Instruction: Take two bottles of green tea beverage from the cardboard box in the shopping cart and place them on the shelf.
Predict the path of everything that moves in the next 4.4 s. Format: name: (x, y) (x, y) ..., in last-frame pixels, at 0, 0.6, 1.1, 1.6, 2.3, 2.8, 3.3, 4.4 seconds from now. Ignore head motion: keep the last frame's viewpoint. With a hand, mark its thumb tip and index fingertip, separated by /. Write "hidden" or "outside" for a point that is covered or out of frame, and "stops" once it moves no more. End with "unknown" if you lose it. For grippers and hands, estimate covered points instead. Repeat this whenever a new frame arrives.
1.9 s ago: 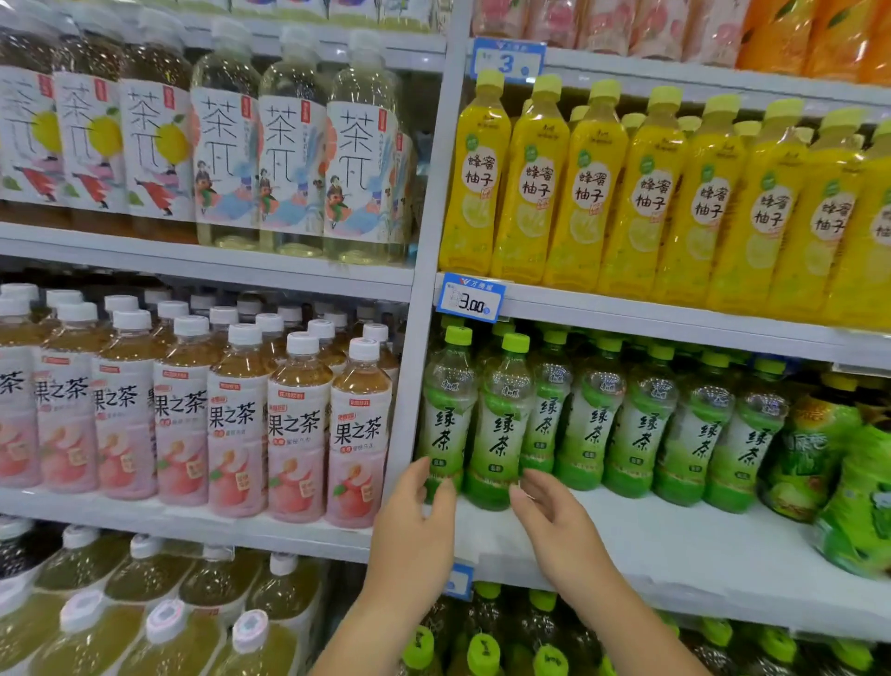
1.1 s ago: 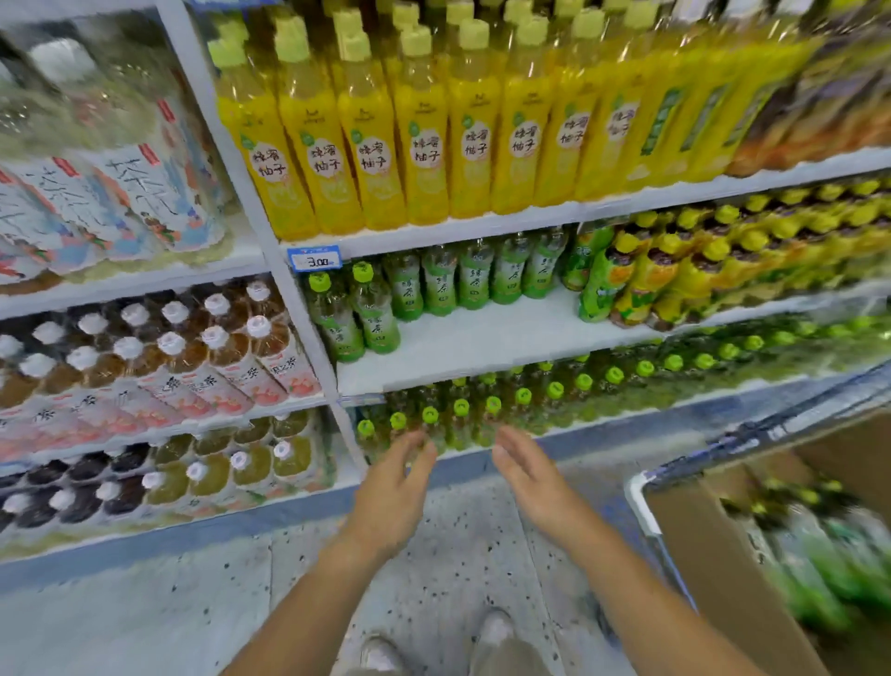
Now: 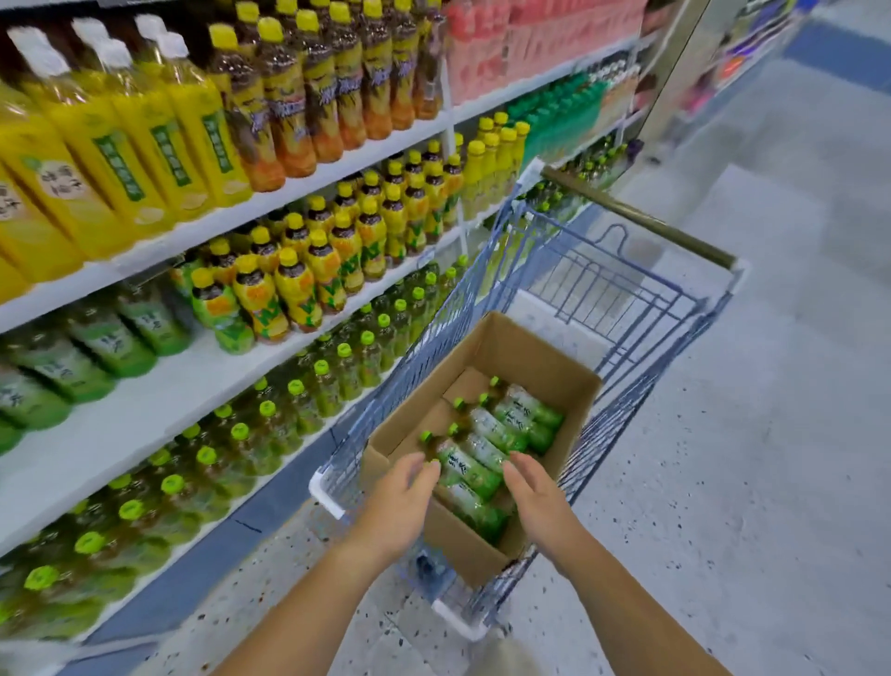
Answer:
green tea bottle: (465, 467) (465, 467) (465, 467) (465, 463) (455, 450) (458, 418) (426, 368) outside
green tea bottle: (494, 429) (494, 429) (494, 429) (485, 426) (493, 434) (509, 397) (500, 356) (79, 485)
left hand: (440, 450)/(432, 442) (473, 415)/(461, 427) (469, 458)/(468, 462) (475, 457)/(461, 465) (469, 439)/(457, 448) (474, 421)/(470, 423) (441, 376)/(436, 373) outside
right hand: (508, 452)/(512, 441) (521, 404)/(522, 401) (496, 418)/(501, 413) (494, 436)/(495, 421) (496, 430)/(504, 422) (509, 392)/(507, 394) (491, 353)/(492, 348) (13, 521)/(36, 488)

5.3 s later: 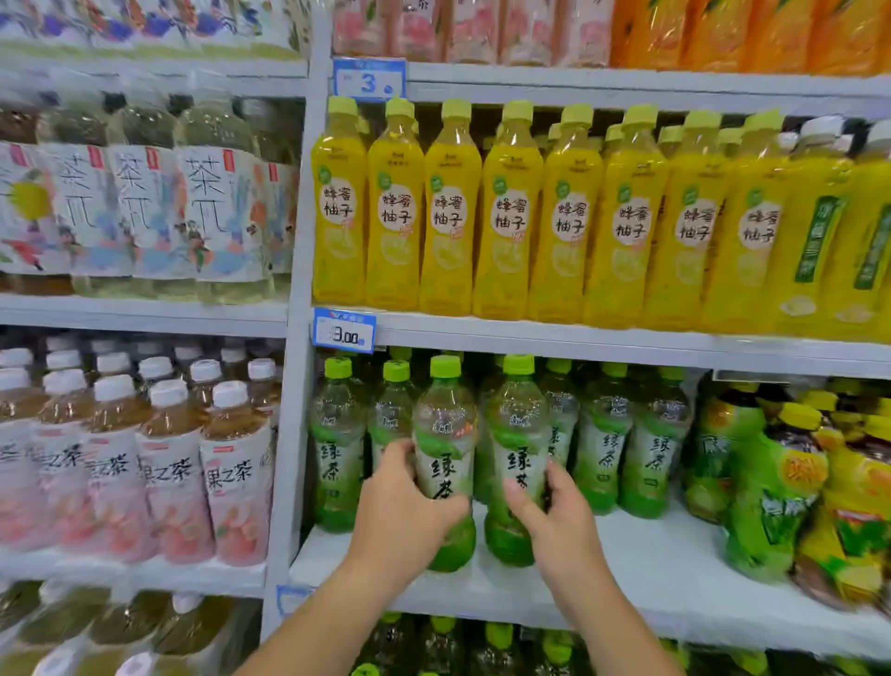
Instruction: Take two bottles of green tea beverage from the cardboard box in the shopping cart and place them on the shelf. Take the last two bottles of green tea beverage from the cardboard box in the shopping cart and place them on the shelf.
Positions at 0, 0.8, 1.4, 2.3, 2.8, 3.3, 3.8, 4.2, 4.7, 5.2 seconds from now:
green tea bottle: (445, 467) (443, 485) (448, 470) (451, 458) (451, 460) (449, 465) (455, 434) stops
green tea bottle: (517, 463) (513, 489) (506, 464) (507, 461) (507, 461) (506, 464) (513, 448) stops
left hand: (466, 499)/(445, 453) (460, 531)/(419, 475) (459, 513)/(417, 471) (459, 506)/(423, 470) (461, 507)/(424, 469) (451, 512)/(426, 478) (450, 506)/(428, 492) (511, 553)/(491, 552) unknown
right hand: (502, 478)/(524, 446) (497, 532)/(521, 491) (498, 503)/(521, 475) (502, 511)/(511, 483) (501, 511)/(509, 491) (497, 512)/(528, 480) (516, 530)/(530, 514) (649, 589)/(650, 582) unknown

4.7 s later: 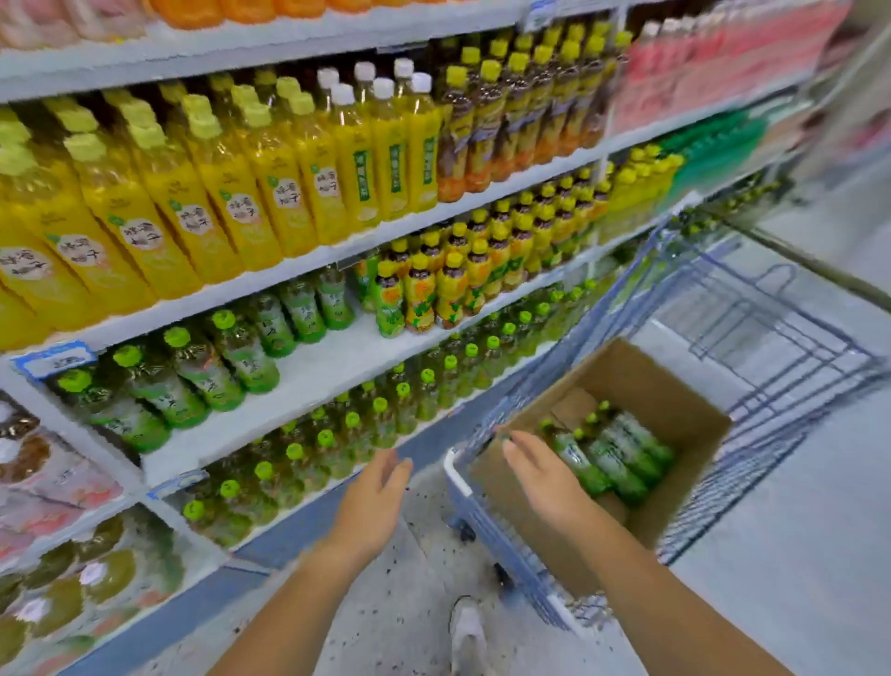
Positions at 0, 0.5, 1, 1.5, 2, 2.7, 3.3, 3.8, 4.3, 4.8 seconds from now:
green tea bottle: (578, 461) (578, 461) (578, 461) (578, 461) (580, 463) (594, 436) (546, 379) (438, 399) (270, 378) (266, 357)
green tea bottle: (613, 467) (613, 467) (613, 467) (613, 467) (613, 469) (660, 423) (652, 349) (529, 330) (377, 323) (342, 327)
left hand: (418, 454)/(408, 439) (636, 452)/(604, 437) (662, 434)/(635, 433) (596, 460)/(578, 464) (594, 460)/(587, 462) (617, 444)/(603, 439) (576, 383)/(545, 371) (472, 403)/(434, 408) (299, 373)/(256, 370) (288, 353)/(261, 347)
right hand: (517, 442)/(521, 429) (716, 471)/(711, 466) (708, 427)/(703, 427) (631, 447)/(635, 448) (616, 474)/(623, 470) (651, 435)/(662, 431) (638, 358)/(651, 338) (517, 344)/(518, 304) (349, 333)/(381, 288) (319, 342)/(342, 306)

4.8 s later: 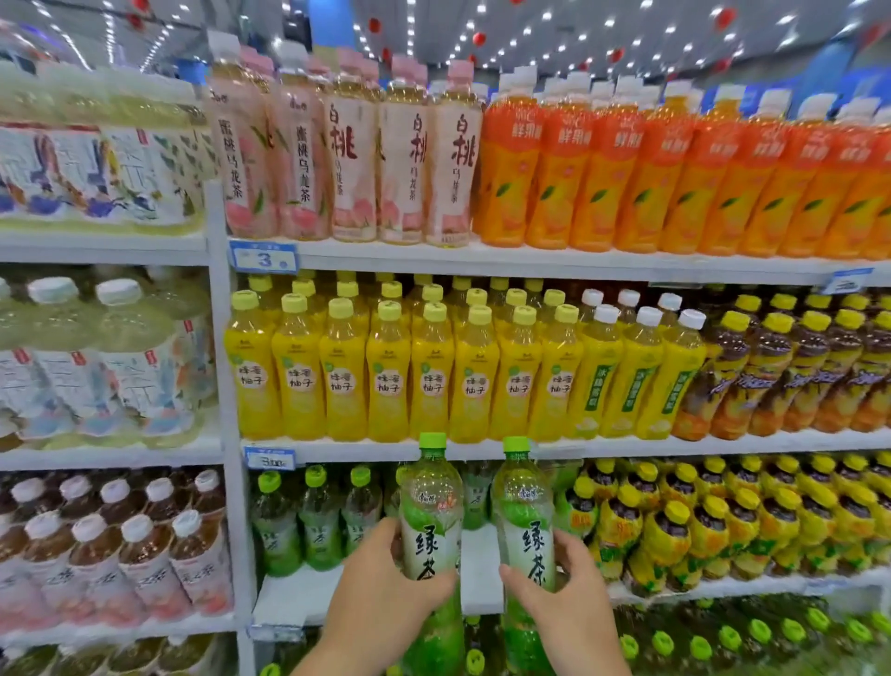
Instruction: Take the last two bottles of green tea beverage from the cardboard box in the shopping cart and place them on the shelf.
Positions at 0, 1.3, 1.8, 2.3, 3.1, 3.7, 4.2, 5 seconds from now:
green tea bottle: (433, 557) (445, 545) (446, 532) (446, 528) (445, 525) (442, 528) (455, 536) (455, 536)
green tea bottle: (526, 557) (490, 541) (484, 523) (482, 515) (484, 517) (482, 518) (493, 531) (493, 531)
left hand: (461, 571)/(435, 546) (458, 564)/(420, 526) (459, 553)/(427, 518) (454, 552)/(426, 517) (453, 554)/(424, 522) (444, 565)/(426, 535) (465, 606)/(450, 587) outside
right hand: (495, 568)/(534, 529) (469, 564)/(489, 527) (472, 553)/(480, 533) (475, 545)/(480, 527) (475, 549)/(481, 531) (472, 552)/(484, 529) (507, 626)/(509, 610) outside

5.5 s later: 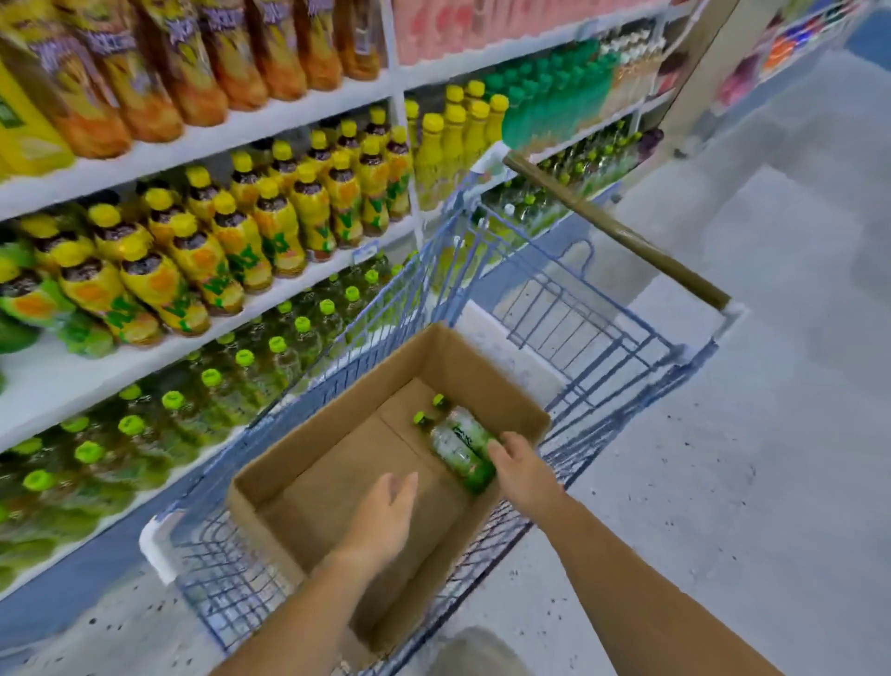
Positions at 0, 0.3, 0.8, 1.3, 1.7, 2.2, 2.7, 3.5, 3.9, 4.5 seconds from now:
green tea bottle: (455, 452) (455, 452) (455, 452) (437, 459) (428, 460) (379, 452) (232, 494) outside outside outside
green tea bottle: (468, 428) (468, 428) (468, 428) (468, 435) (465, 437) (454, 440) (371, 485) outside outside outside
left hand: (416, 466)/(400, 470) (429, 446)/(413, 460) (452, 447)/(443, 457) (450, 458)/(440, 464) (442, 463)/(433, 462) (402, 466)/(393, 462) (255, 481)/(238, 472) outside outside outside
right hand: (492, 438)/(498, 436) (480, 410)/(488, 417) (475, 422)/(478, 427) (465, 446)/(472, 436) (458, 450)/(465, 445) (446, 458)/(452, 449) (355, 511)/(365, 491) outside outside outside

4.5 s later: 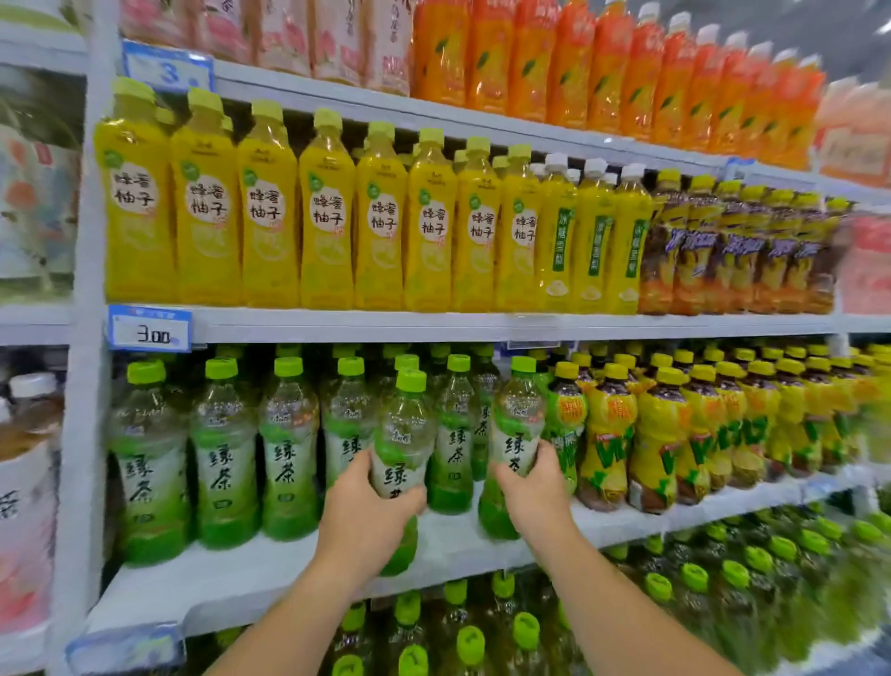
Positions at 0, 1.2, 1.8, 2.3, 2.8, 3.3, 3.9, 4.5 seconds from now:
green tea bottle: (398, 474) (381, 472) (384, 471) (277, 484) (169, 486) (142, 491) (135, 493) (132, 494)
green tea bottle: (512, 449) (501, 431) stops
left hand: (424, 480)/(396, 442) (412, 494)/(396, 480) (417, 520)/(396, 492) (282, 548)/(246, 510) (167, 551)/(123, 509) (145, 559)/(99, 520) (141, 556)/(118, 526) (137, 563)/(99, 522)
right hand: (496, 467)/(510, 448) (497, 476)/(508, 460) (476, 483)/(480, 465) (257, 523)/(282, 485) (148, 526)/(173, 480) (142, 539)/(146, 505) (119, 540)/(145, 508) (132, 534)/(152, 521)

